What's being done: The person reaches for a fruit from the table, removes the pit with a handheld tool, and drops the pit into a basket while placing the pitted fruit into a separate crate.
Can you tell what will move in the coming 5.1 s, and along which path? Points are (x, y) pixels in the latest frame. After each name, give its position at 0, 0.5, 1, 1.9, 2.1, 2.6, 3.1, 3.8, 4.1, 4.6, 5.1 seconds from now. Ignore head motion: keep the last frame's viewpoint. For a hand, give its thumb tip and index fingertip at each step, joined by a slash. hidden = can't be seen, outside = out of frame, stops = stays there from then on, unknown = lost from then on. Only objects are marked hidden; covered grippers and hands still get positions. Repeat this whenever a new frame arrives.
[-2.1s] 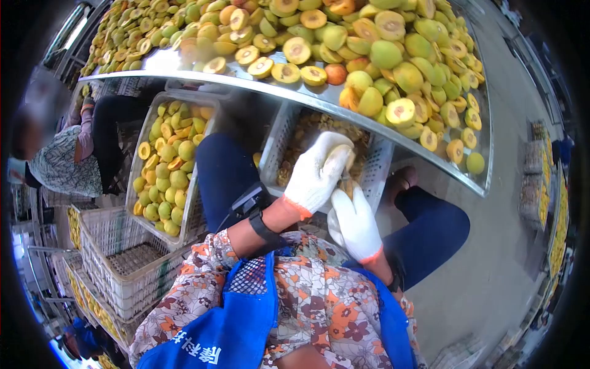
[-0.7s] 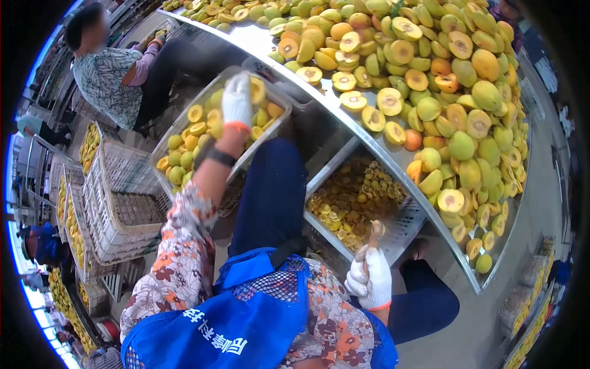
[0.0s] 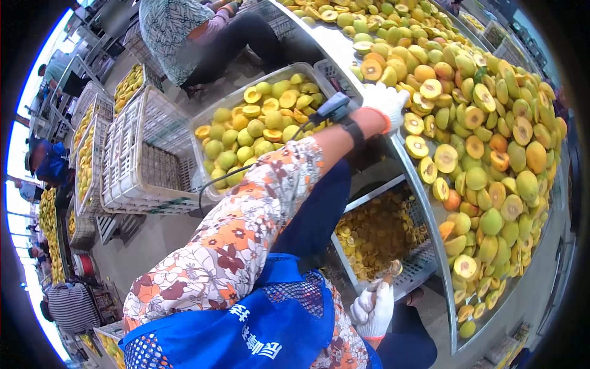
wooden-handled pitting tool: (390, 275) (396, 279) (397, 276) (390, 280) (389, 281) (390, 280) (389, 290) (390, 288) (393, 282) (394, 281) (397, 295)
yellow-green peach half: (400, 120) (415, 135) (398, 251) (394, 262) (392, 262) (398, 263) (403, 274) (405, 214) hidden hidden hidden
left hand: (400, 116)/(398, 102) (408, 133)/(417, 118) (401, 226)/(411, 249) (403, 234)/(403, 253) (405, 235)/(401, 254) (411, 239)/(409, 258) (415, 267)/(409, 275) (415, 196)/(416, 204) (337, 125)/(335, 109) (423, 149)/(441, 143) (422, 154)/(423, 141)
right hand: (386, 284)/(376, 287) (389, 289)/(383, 289) (381, 283)/(386, 275) (376, 287)/(386, 282) (373, 288)/(385, 282) (371, 290)/(374, 282) (381, 294)/(374, 300) (393, 301)/(372, 305) (389, 296)/(377, 298) (381, 292)/(377, 296) (385, 302)/(380, 304)

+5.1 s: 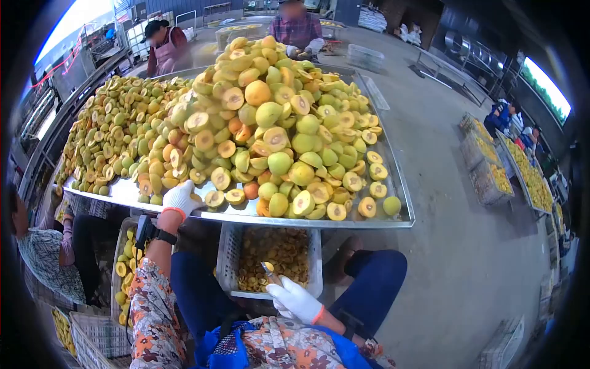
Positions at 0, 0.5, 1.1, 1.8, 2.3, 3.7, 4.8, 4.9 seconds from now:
wooden-handled pitting tool: (272, 276) (272, 262) (267, 268) (268, 275) (262, 290) (257, 266) (266, 271) (263, 272)
yellow-green peach half: (195, 198) (247, 245) (254, 256) (267, 259) (260, 267) hidden hidden hidden
yellow-green peach half: (185, 190) (185, 190) (185, 190) (185, 190) (185, 190) (185, 190) (248, 255) (248, 256)
left hand: (197, 199)/(192, 192) (239, 235)/(247, 230) (244, 245)/(254, 242) (258, 250)/(267, 255) (253, 260)/(267, 260) (164, 199)/(160, 190) (232, 237)/(255, 238) (234, 239)/(255, 240)
right hand: (270, 288)/(273, 291) (270, 279)/(271, 281) (261, 283)/(266, 271) (267, 285)/(265, 287) (268, 286)/(262, 302) (259, 273)/(260, 282) (264, 292)/(256, 279) (264, 291)/(253, 280)

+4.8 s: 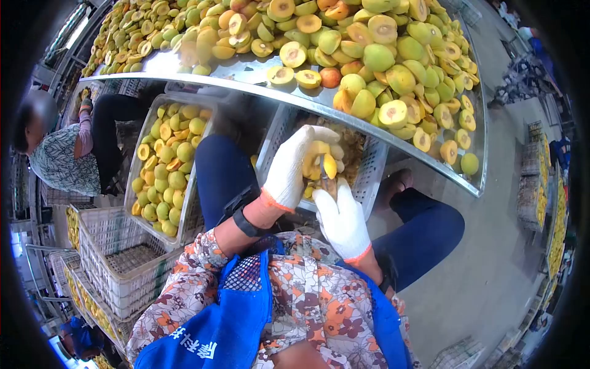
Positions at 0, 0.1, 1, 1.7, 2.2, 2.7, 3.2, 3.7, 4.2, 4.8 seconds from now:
wooden-handled pitting tool: (329, 184) (328, 184) (334, 192) (318, 199) (314, 204) (325, 193) (322, 185) (342, 171) (336, 173) (331, 181)
yellow-green peach half: (320, 159) (320, 160) hidden (319, 155) (307, 177) hidden hidden hidden hidden hidden
yellow-green peach half: (280, 76) (280, 76) (280, 76) (280, 76) (280, 76) (280, 76) (283, 82) (287, 90) (329, 144) (327, 158)
left hand: (305, 128)/(333, 138) (307, 131)/(332, 141) (310, 146)/(323, 154) (326, 151)/(328, 156) (303, 152)/(319, 164) (164, 143)/(151, 140) (287, 70)/(285, 46) (291, 77)/(296, 74) (313, 132)/(331, 118) (319, 141)/(335, 143)
right hand: (318, 210)/(315, 190) (320, 210)/(312, 192) (317, 196)/(325, 181) (323, 192)/(313, 207) (326, 196)/(308, 218) (329, 194)/(321, 206) (324, 197)/(318, 208) (332, 193)/(330, 192) (320, 184)/(332, 171) (322, 193)/(320, 188)

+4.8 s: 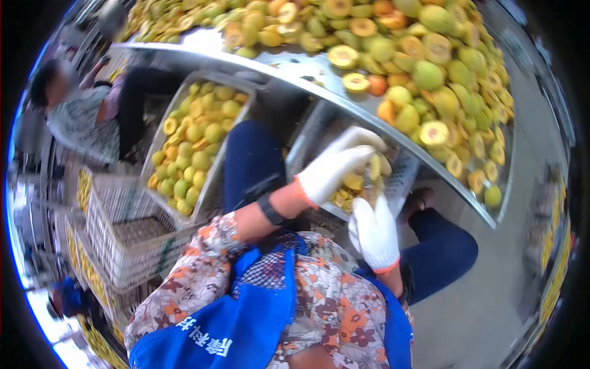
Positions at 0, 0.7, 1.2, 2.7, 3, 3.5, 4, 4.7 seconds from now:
wooden-handled pitting tool: (369, 191) (362, 212) (347, 197) (347, 175) (357, 180) (370, 187) (333, 184) (344, 199)
yellow-green peach half: (371, 168) (355, 169) (339, 168) hidden hidden hidden hidden hidden
yellow-green peach half: (343, 56) (343, 56) (343, 56) (343, 56) (343, 56) (351, 78) (319, 160) (340, 183)
left hand: (369, 150)/(381, 155) (365, 165)/(366, 163) (346, 153)/(357, 157) (273, 43)/(273, 31) (325, 48)/(318, 45) (347, 88)/(345, 68) (309, 124)/(334, 143) (338, 158)/(328, 168)
right hand: (358, 202)/(356, 196) (367, 207)/(346, 217) (361, 193)/(336, 207) (347, 185)/(341, 194) (357, 198)/(351, 205) (361, 200)/(361, 204) (322, 202)/(330, 188) (326, 209)/(341, 193)

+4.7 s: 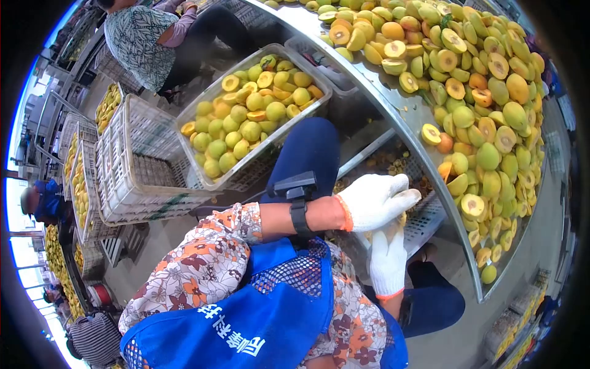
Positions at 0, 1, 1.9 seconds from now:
wooden-handled pitting tool: (391, 231) (389, 227) (380, 222)
yellow-green peach half: (401, 218) (401, 203) (368, 144)
left hand: (416, 199)/(396, 201) (409, 201)/(407, 198) (353, 117)/(376, 130)
right hand: (375, 234)/(387, 224) (388, 231)/(380, 237) (395, 228)/(368, 241)

